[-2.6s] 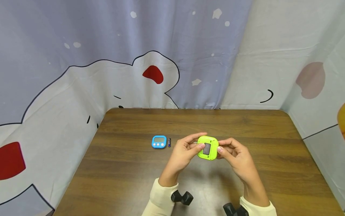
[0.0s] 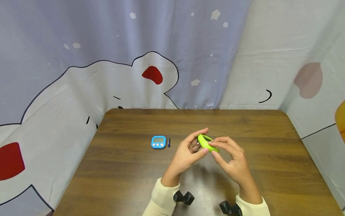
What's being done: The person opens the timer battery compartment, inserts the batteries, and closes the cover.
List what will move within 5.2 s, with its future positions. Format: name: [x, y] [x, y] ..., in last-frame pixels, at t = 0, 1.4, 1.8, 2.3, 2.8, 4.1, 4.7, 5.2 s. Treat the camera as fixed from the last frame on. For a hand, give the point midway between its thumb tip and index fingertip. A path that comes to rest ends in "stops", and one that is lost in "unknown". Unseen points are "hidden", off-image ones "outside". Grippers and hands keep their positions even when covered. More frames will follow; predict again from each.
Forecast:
green timer: [208, 143] [212, 143] [212, 144] [217, 145] [220, 146] [229, 147] stops
left hand: [204, 139] [203, 141] [203, 142] [206, 142] [194, 139] [188, 143] stops
right hand: [208, 147] [214, 143] [213, 145] [216, 145] [219, 144] [228, 145] stops

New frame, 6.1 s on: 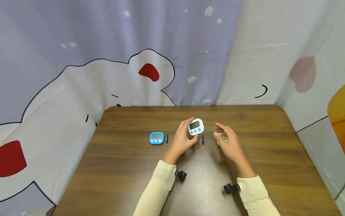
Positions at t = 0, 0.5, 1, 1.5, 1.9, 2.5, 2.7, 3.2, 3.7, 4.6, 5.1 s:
white timer: [196, 127] [203, 127] [205, 129] [203, 129] [203, 126] [203, 125] [204, 125] [202, 129] [202, 131] stops
left hand: [193, 127] [199, 129] [202, 130] [202, 130] [200, 129] [194, 124] [195, 123] [197, 127] [198, 129] stops
right hand: [212, 128] [207, 128] [204, 131] [202, 133] [202, 131] stops

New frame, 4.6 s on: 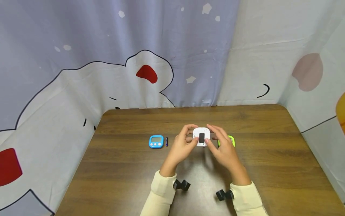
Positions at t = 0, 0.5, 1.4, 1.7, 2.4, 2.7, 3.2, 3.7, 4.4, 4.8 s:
right hand: [204, 132] [204, 132] [204, 133] [205, 133] [204, 133] [205, 132] [210, 136] stops

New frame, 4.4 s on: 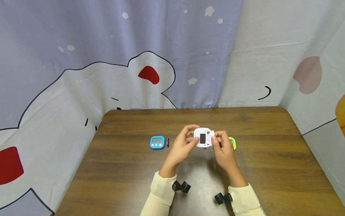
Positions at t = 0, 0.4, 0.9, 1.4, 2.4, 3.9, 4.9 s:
white timer: [203, 137] [201, 136] [200, 135] [199, 136] [194, 132] stops
white battery cover: [212, 137] [211, 137] [209, 138] [208, 138] [199, 148] [198, 159] [198, 159]
left hand: [197, 132] [195, 131] [194, 131] [193, 131] [187, 128] stops
right hand: [211, 137] [210, 137] [208, 137] [207, 138] [199, 147] [198, 157] [199, 143]

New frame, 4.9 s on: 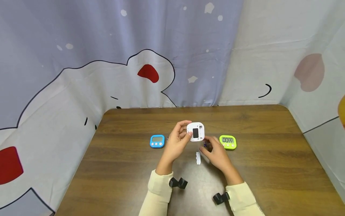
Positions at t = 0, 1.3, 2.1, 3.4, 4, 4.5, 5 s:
small blue battery: [205, 143] [204, 143] [204, 145] [209, 135] [203, 137] stops
right hand: [199, 142] [202, 141] [203, 142] [208, 134] [203, 137] [202, 138] [203, 134]

